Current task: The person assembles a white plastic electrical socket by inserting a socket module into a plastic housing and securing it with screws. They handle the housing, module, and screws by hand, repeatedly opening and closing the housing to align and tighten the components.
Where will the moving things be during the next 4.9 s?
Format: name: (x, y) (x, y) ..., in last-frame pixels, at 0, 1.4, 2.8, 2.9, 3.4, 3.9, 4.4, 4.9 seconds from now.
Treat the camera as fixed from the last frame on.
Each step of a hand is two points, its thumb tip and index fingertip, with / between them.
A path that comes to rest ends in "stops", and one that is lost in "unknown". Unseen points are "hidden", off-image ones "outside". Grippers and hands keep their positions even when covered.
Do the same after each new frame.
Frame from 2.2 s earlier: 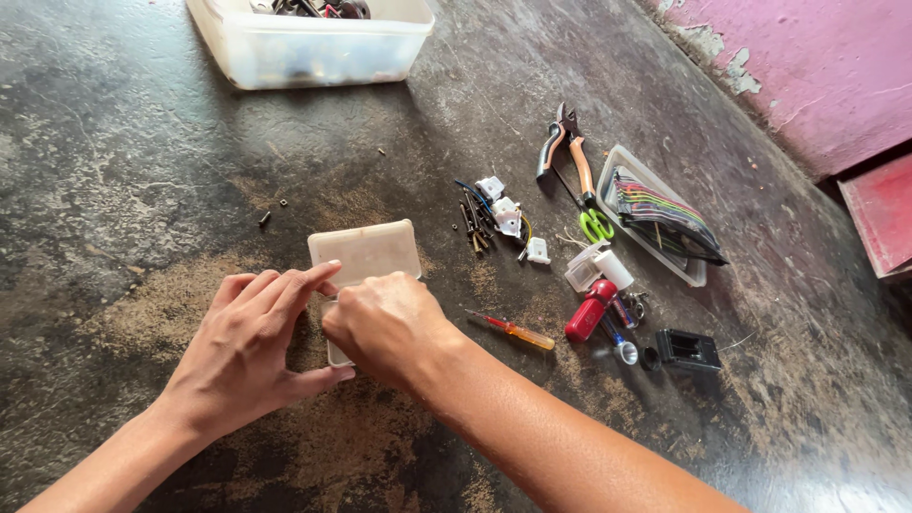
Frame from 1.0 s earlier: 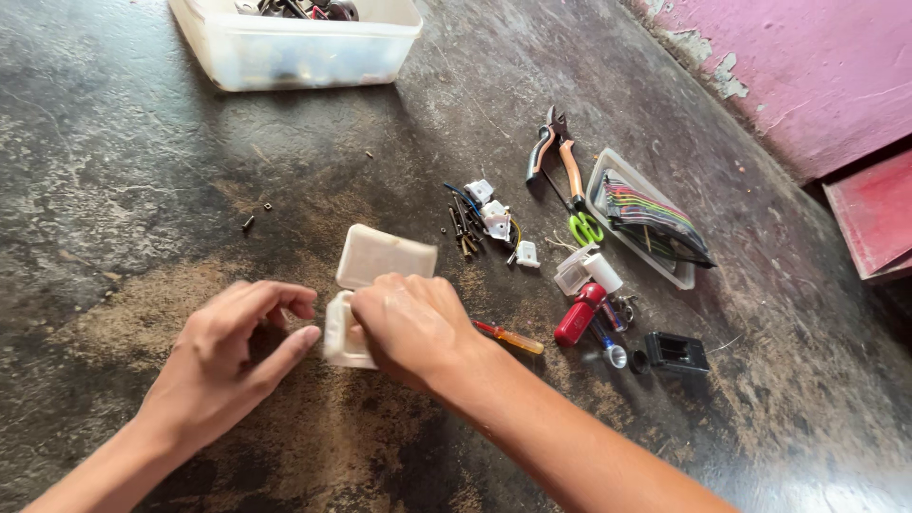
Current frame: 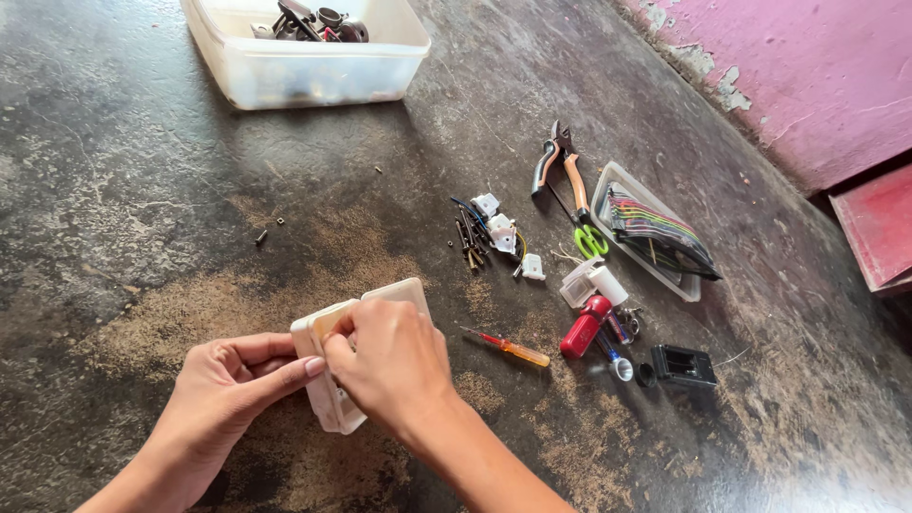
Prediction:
white hinged plastic housing: (356, 349) (360, 338) (356, 331) (360, 332) (368, 325) (375, 323) stops
white socket module: (322, 392) (333, 366) (329, 358) hidden hidden hidden hidden hidden
left hand: (314, 359)/(322, 348) (321, 357)/(300, 320) (323, 351)/(294, 329) (323, 350)/(294, 328) (319, 352)/(290, 329) (330, 345)/(300, 322) (331, 345)/(296, 325) (338, 342)/(289, 325)
right hand: (335, 335)/(337, 339) (343, 319)/(345, 318) (336, 319)/(345, 320) (338, 330)/(341, 325) (335, 318)/(347, 319) (356, 309)/(369, 323) (352, 306)/(366, 322) (354, 334)/(368, 328)

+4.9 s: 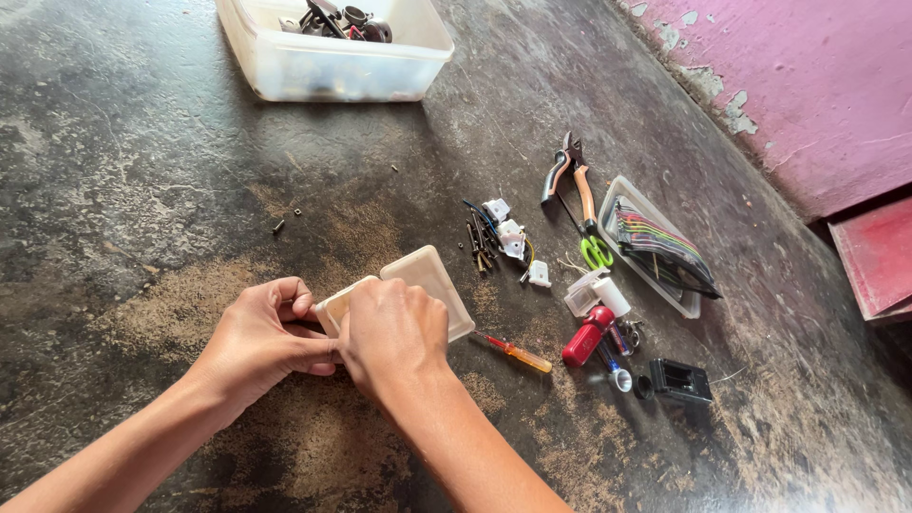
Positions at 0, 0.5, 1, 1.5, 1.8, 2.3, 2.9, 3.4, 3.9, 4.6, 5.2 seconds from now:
white hinged plastic housing: (390, 315) (392, 312) (388, 313) (388, 311) (389, 312) (385, 318) (387, 318) (380, 293) (338, 328) (219, 113) (220, 74)
white socket module: hidden hidden hidden hidden hidden hidden hidden (357, 314) (292, 236) (177, 96) (179, 54)
left hand: (350, 334)/(304, 314) (346, 338)/(299, 320) (341, 339)/(296, 321) (343, 339)/(291, 320) (345, 344)/(290, 320) (336, 343)/(297, 316) (342, 337)/(291, 316) (334, 318)/(307, 308) (313, 403)/(340, 314) (173, 55)/(185, 96) (177, 14)/(185, 53)
right hand: (365, 328)/(379, 323) (357, 327)/(371, 321) (357, 303)/(375, 319) (351, 301)/(379, 308) (358, 294)/(376, 303) (359, 312)/(371, 307) (359, 307)/(374, 316) (363, 377)/(368, 325) (359, 405)/(352, 336) (246, 336)/(289, 235) (303, 248)/(277, 214)

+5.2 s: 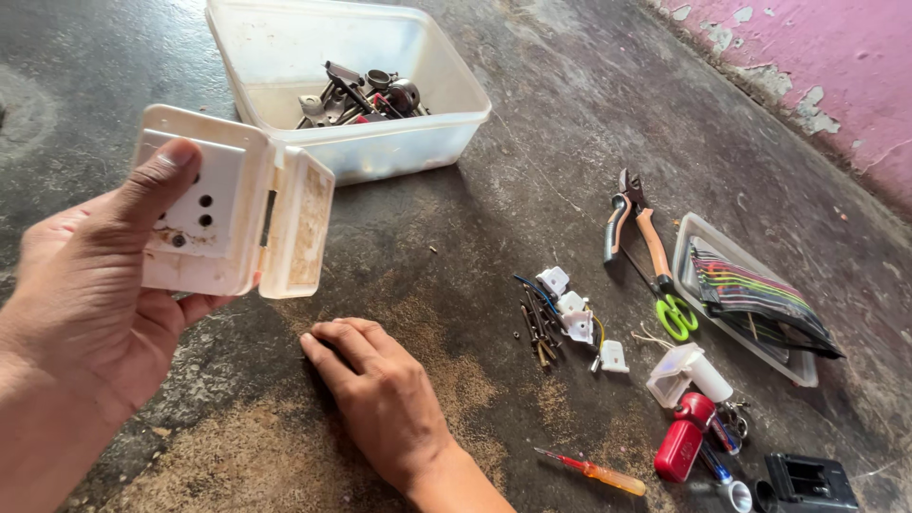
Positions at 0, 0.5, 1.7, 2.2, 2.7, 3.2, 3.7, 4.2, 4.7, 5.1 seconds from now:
white hinged plastic housing: (235, 207) (240, 279) outside outside outside outside outside outside stops
white socket module: (190, 197) (201, 269) (367, 512) (378, 509) outside outside outside outside outside outside
left hand: (180, 164)/(200, 188) (182, 234)/(221, 255) (366, 477)/(375, 478) (383, 480)/(391, 462) (396, 487)/(397, 466) (395, 488)/(396, 454) (392, 499)/(401, 469) (401, 465)/(415, 445) (404, 463)/(408, 452) (396, 459)/(407, 453)
right hand: (339, 366)/(308, 333) (314, 363)/(316, 362) outside/(443, 486) outside/(444, 500) outside/(435, 495) outside outside/(428, 451) outside/(428, 421) (440, 512)/(431, 425) (433, 508)/(427, 426)

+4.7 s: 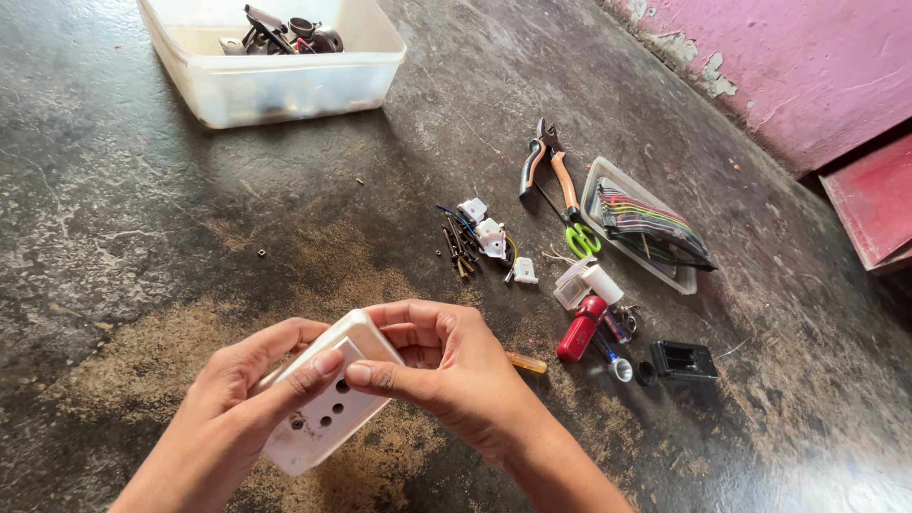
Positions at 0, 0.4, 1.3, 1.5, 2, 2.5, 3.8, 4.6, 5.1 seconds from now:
white hinged plastic housing: (328, 390) (326, 388) (190, 173) (187, 167) (197, 167) (222, 218) (302, 353) stops
white socket module: (323, 395) (317, 391) (202, 173) (197, 165) (206, 167) hidden (299, 397) stops
left hand: (332, 356)/(339, 356) (321, 349)/(336, 353) (198, 155)/(183, 136) (188, 144)/(174, 126) (198, 146)/(187, 132) (273, 284)/(219, 223) (327, 411)/(335, 345) (332, 425)/(327, 343) (333, 426)/(326, 342)
right hand: (355, 373)/(354, 320) (347, 366)/(348, 316) (292, 309)/(293, 290) (281, 296)/(279, 264) (257, 252)/(281, 263) (309, 277)/(318, 292) (381, 377)/(373, 366) (344, 399)/(337, 385) (332, 384)/(336, 383)

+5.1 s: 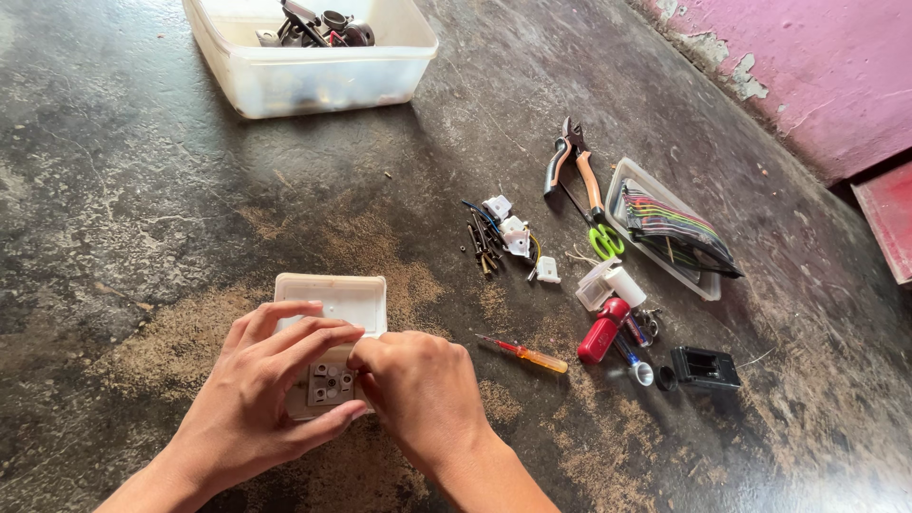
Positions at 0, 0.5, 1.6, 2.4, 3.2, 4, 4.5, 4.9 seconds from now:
white hinged plastic housing: (331, 346) (331, 343) (331, 346) (332, 347) (342, 325) (342, 318) (341, 309) (342, 300)
white socket module: (331, 383) (331, 382) (331, 383) (332, 384) (342, 361) (346, 351) (343, 345) (346, 335)
left hand: (360, 413)/(355, 331) (362, 411)/(357, 330) (362, 411)/(357, 331) (364, 411)/(357, 334) (375, 389)/(363, 318) (376, 379)/(363, 307) (375, 369)/(361, 298) (373, 358)/(365, 290)
right hand: (359, 372)/(363, 372) (366, 376)/(373, 382) (366, 383)/(369, 383) (367, 390)/(374, 392) (368, 358)/(379, 356) (372, 355)/(380, 343) (373, 346)/(379, 340) (378, 337)/(381, 326)

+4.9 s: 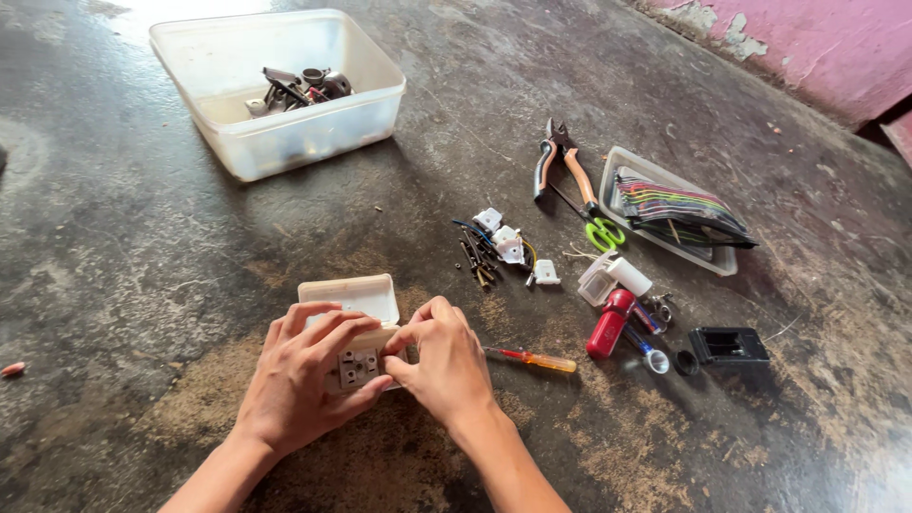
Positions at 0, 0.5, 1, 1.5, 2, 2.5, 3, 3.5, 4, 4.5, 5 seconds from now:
right hand: (391, 364)/(392, 353) (389, 359)/(386, 343) (385, 374)/(391, 351) (385, 366)/(401, 347) (384, 362)/(395, 342) (390, 361)/(393, 341) (391, 350)/(394, 334) (387, 353)/(387, 345) (385, 356)/(378, 339) (389, 350)/(390, 328) (387, 352)/(390, 335)

